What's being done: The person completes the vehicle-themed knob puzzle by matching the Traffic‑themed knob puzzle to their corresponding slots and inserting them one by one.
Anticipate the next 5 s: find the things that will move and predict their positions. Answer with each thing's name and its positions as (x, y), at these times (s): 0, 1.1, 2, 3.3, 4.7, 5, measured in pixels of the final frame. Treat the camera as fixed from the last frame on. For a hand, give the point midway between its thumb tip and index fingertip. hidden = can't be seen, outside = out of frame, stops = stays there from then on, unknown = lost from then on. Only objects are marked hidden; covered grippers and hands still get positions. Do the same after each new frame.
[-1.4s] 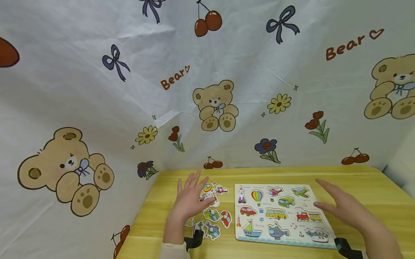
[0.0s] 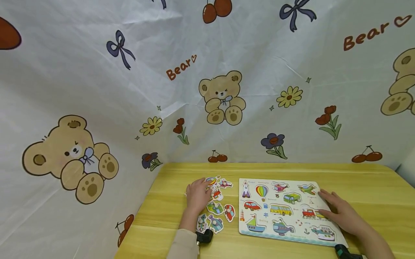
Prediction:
white and purple rocket puzzle piece: hidden (210, 190) (212, 187) (223, 186) (246, 191) (245, 191)
left hand: (214, 186) (213, 189) (211, 188) (225, 185) (250, 188) (249, 189)

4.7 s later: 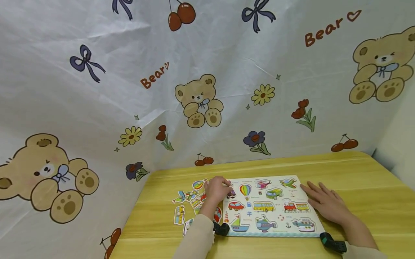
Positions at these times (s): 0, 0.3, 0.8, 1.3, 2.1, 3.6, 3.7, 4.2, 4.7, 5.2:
green truck puzzle piece: (204, 211) (204, 211) (204, 211) (204, 211) (204, 211) (204, 211) (204, 211) (205, 211) (204, 205) (209, 201)
left hand: (235, 188) (234, 188) (233, 189) (232, 190) (232, 192) (205, 206) (206, 210) (206, 211) (207, 204) (211, 202)

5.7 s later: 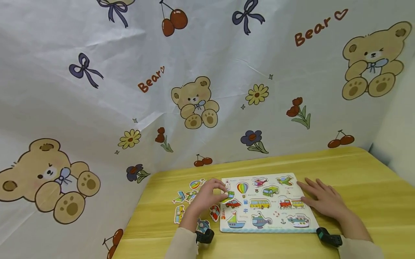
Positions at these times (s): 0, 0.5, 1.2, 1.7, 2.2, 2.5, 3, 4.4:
green truck puzzle piece: (228, 196) (252, 186) (272, 191) stops
left hand: (231, 196) (256, 186) (271, 191) (272, 190) (275, 192) (275, 193) (275, 194) (218, 195)

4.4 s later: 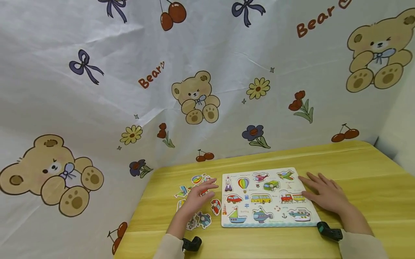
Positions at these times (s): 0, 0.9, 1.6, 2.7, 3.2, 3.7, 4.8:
red car puzzle piece: (216, 206) (216, 208) (214, 207) (222, 189) (231, 199) stops
left hand: (220, 190) (219, 206) (218, 206) (223, 188) (233, 196) (235, 199) (235, 201)

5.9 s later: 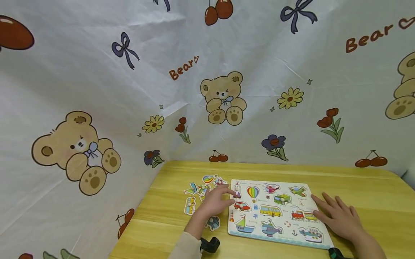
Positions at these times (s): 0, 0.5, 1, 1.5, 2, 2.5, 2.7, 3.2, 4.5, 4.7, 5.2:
blue submarine puzzle piece: (213, 223) (213, 223) (214, 224) (215, 224) (217, 222) (237, 219) (248, 219) (269, 229) stops
left hand: (238, 200) (217, 214) (215, 224) (215, 225) (217, 222) (240, 220) (251, 220) (269, 227) (275, 230) stops

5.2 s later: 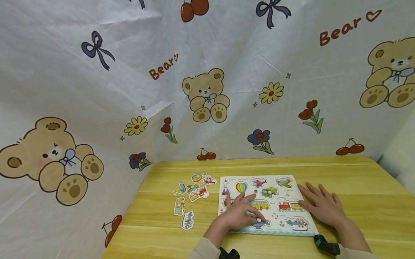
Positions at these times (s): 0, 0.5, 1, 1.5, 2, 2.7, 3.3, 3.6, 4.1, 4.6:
white and teal ship puzzle piece: (187, 220) (187, 220) (187, 220) (187, 220) (188, 221) (187, 223) (188, 226) (190, 226) (197, 207) (221, 200)
left hand: (263, 223) (262, 222) (245, 213) (192, 214) (190, 223) (189, 224) (190, 226) (190, 226) (199, 209) (224, 202)

